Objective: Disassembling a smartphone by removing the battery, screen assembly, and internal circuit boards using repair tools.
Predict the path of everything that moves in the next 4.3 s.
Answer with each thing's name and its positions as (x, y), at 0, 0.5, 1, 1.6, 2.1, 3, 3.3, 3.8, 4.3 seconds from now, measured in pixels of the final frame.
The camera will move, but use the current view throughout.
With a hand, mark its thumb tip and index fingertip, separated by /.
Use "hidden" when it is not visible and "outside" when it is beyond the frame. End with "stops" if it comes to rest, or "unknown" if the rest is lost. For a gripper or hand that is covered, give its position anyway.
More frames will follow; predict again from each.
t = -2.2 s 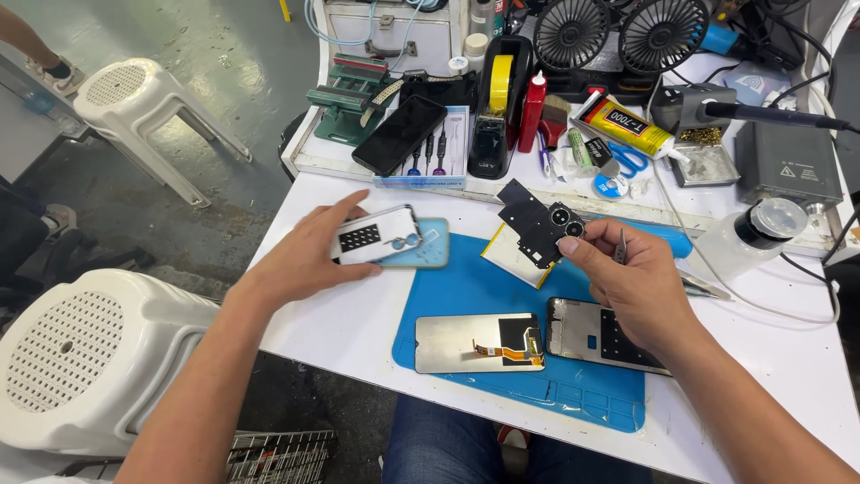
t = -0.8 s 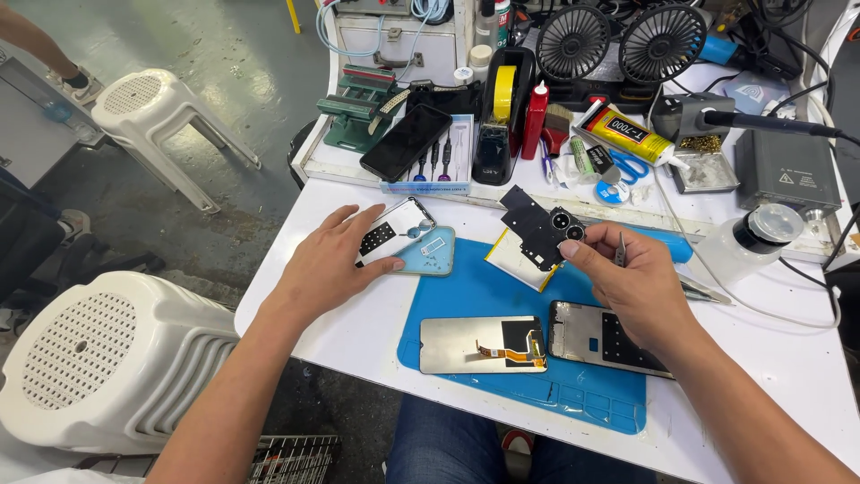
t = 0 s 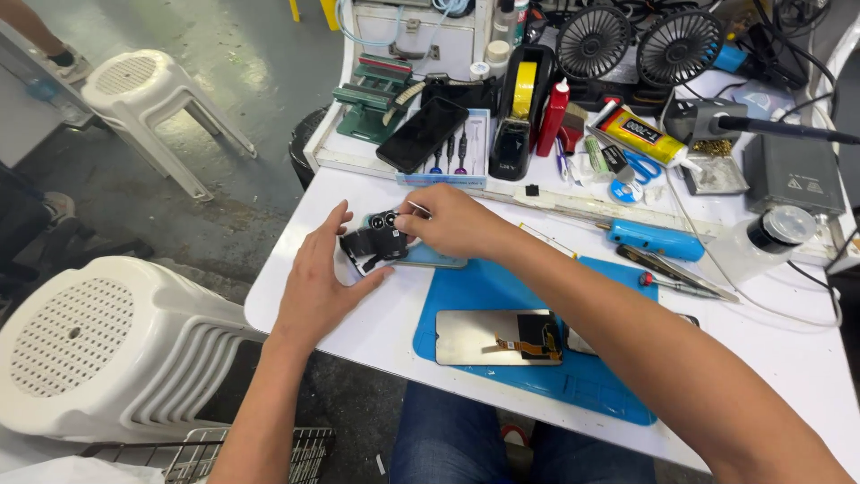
phone midframe with circuit boards: (591, 339) (591, 339) (591, 339) (620, 326) (585, 293) (476, 226) (459, 229) (453, 244) (405, 248)
metal tweezers: (419, 208) (550, 210) (724, 271) (745, 272) (729, 276) (671, 288) (671, 293) (670, 301) (670, 309)
left hand: (391, 274)/(346, 205) (372, 266)/(352, 226) (602, 353)/(612, 308) (626, 347)/(650, 298) (594, 324)/(612, 261) (460, 219)/(498, 214) (435, 224)/(477, 217) (425, 241)/(468, 234) (376, 254)/(419, 237)
right hand: (399, 220)/(397, 223) (529, 216)/(513, 230) (683, 266)/(668, 277) (703, 254)/(682, 261) (687, 266)/(668, 273) (637, 285)/(623, 281) (623, 300)/(602, 279) (614, 301)/(601, 286) (545, 339)/(539, 308)

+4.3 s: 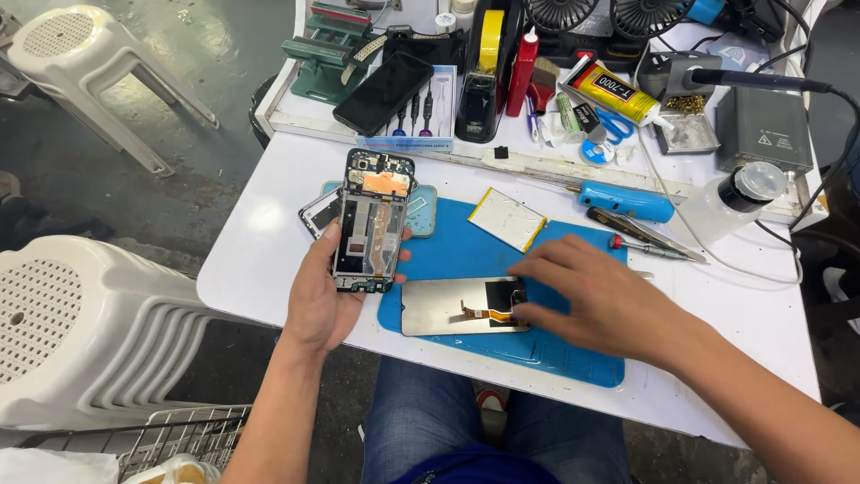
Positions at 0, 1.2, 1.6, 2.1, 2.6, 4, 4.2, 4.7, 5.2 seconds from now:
phone screen with orange flex cable: (464, 305) (525, 298) (535, 308) (537, 313) (539, 312) (541, 293) (545, 292) (558, 277) (551, 268)
right hand: (516, 310)/(510, 279) (514, 331)/(504, 259) (528, 333)/(531, 274) (524, 338)/(538, 281) (524, 338)/(539, 281) (528, 324)/(539, 264) (529, 323)/(541, 261) (533, 316)/(549, 247) (532, 314)/(545, 232)

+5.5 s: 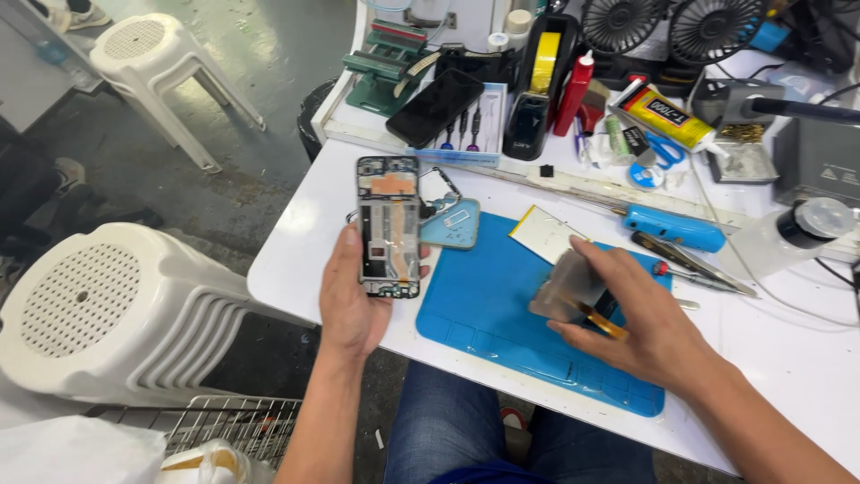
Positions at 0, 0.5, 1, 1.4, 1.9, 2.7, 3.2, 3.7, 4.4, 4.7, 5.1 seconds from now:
phone midframe with circuit boards: (388, 227) (409, 289) (423, 289) stops
phone screen with orange flex cable: (570, 285) (631, 234) (719, 227) (702, 222) (689, 201) (679, 204) (678, 211) (681, 202) (670, 216) (666, 214) (660, 216)
phone battery with yellow edges: (547, 235) (547, 235) (547, 235) (547, 235) (548, 233) (545, 262) (551, 246) (541, 216) (389, 168) (340, 173) (395, 204)
left hand: (355, 231)/(392, 205) (387, 261)/(405, 260) (432, 327)/(426, 261) (526, 277)/(532, 250) (558, 237)/(562, 218) (539, 282)/(544, 252) (529, 258)/(529, 252) (520, 228)/(528, 215) (376, 162)/(375, 154) (323, 163)/(322, 160) (384, 200)/(372, 167)
right hand: (563, 330)/(576, 240) (614, 280)/(655, 209) (713, 248)/(702, 190) (692, 243)/(693, 190) (677, 242)/(701, 190) (669, 245)/(693, 195) (668, 249)/(689, 197) (671, 243)/(692, 194) (662, 253)/(681, 199) (657, 251)/(672, 201) (653, 252)/(669, 201)

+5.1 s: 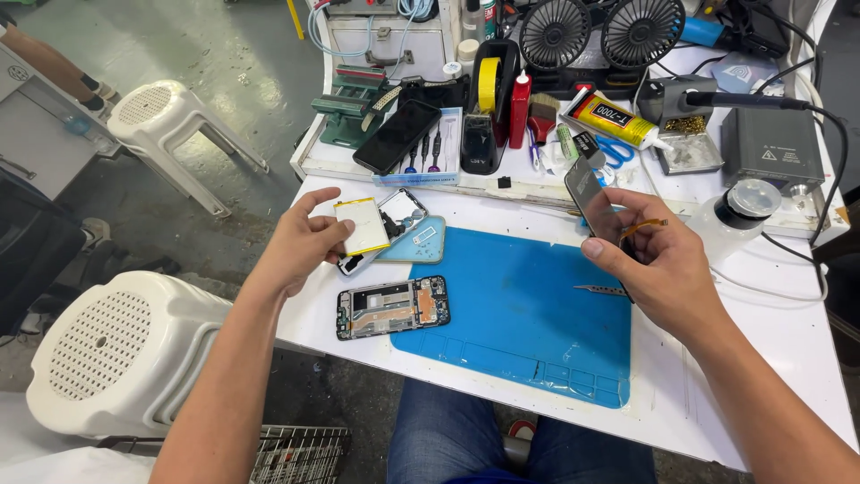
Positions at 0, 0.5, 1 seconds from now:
phone screen with orange flex cable: (595, 210) (600, 214) (536, 280)
left hand: (350, 223)/(340, 194) (365, 227)/(348, 198) (497, 331)/(506, 283)
right hand: (591, 244)/(604, 195) (592, 247)/(605, 199) (542, 323)/(548, 245)

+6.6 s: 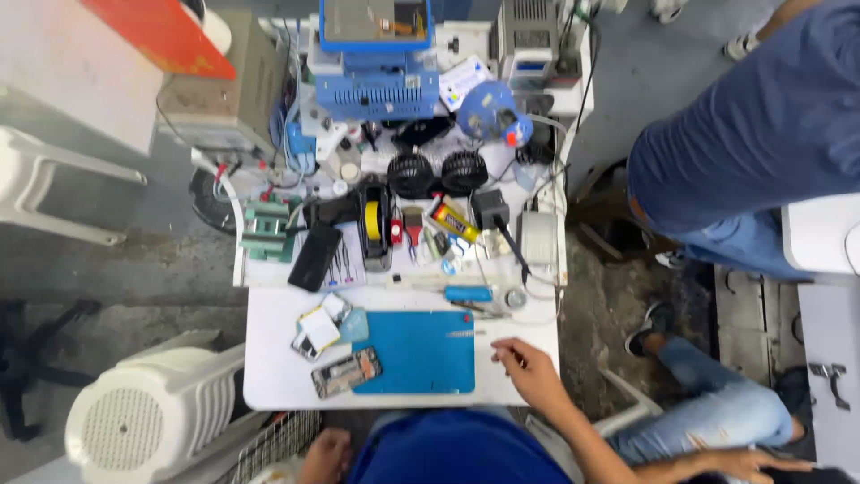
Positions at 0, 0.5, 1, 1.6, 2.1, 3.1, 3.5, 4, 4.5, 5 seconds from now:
small blue and white wire spool: (451, 266) (451, 266) (451, 266) (451, 266) (467, 269) (395, 413) (349, 406) (369, 392) (462, 385) (508, 349)
left hand: (346, 438)/(348, 441) (383, 393)/(385, 395) (438, 303)/(434, 301) (448, 277)/(437, 276) (474, 273)/(459, 266) (398, 417)/(396, 418) (349, 407)/(355, 408) (369, 394)/(371, 396) (468, 387)/(462, 382) (521, 349)/(515, 351)
right hand: (503, 350)/(494, 348) (525, 427)/(521, 425) outside outside outside (474, 351)/(463, 338) (441, 356)/(445, 357) (475, 405)/(472, 407) (509, 418)/(504, 410) (533, 371)/(517, 343)

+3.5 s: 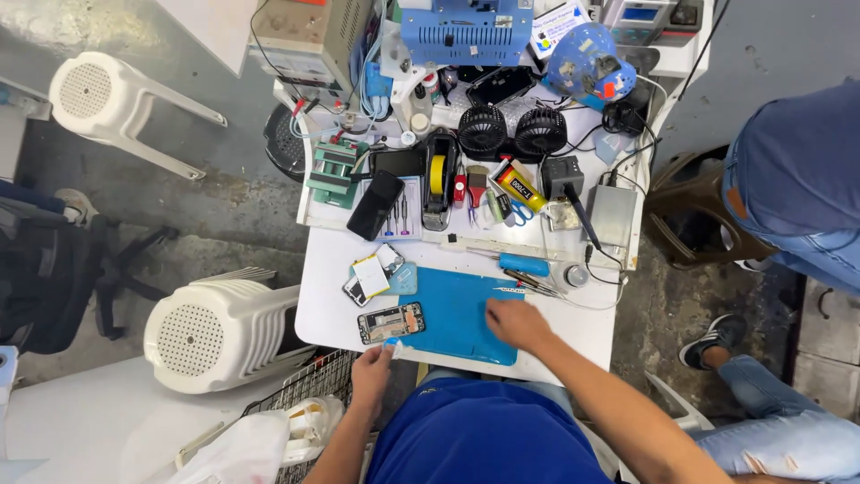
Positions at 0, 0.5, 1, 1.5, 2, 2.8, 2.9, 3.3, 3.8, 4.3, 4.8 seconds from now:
small blue and white wire spool: (392, 346) (413, 336) (510, 343) (568, 312) (706, 326) outside outside outside (857, 97) (822, 86) (814, 27)
left hand: (393, 345)/(398, 349) (413, 337)/(414, 341) (518, 344)/(511, 340) (586, 311)/(577, 314) (733, 320)/(717, 318) outside outside outside outside outside/(843, 45) outside
right hand: (489, 314)/(492, 316) (518, 368)/(514, 369) (554, 384)/(549, 376) (592, 338)/(579, 307) (730, 337)/(726, 333) outside outside outside outside outside outside

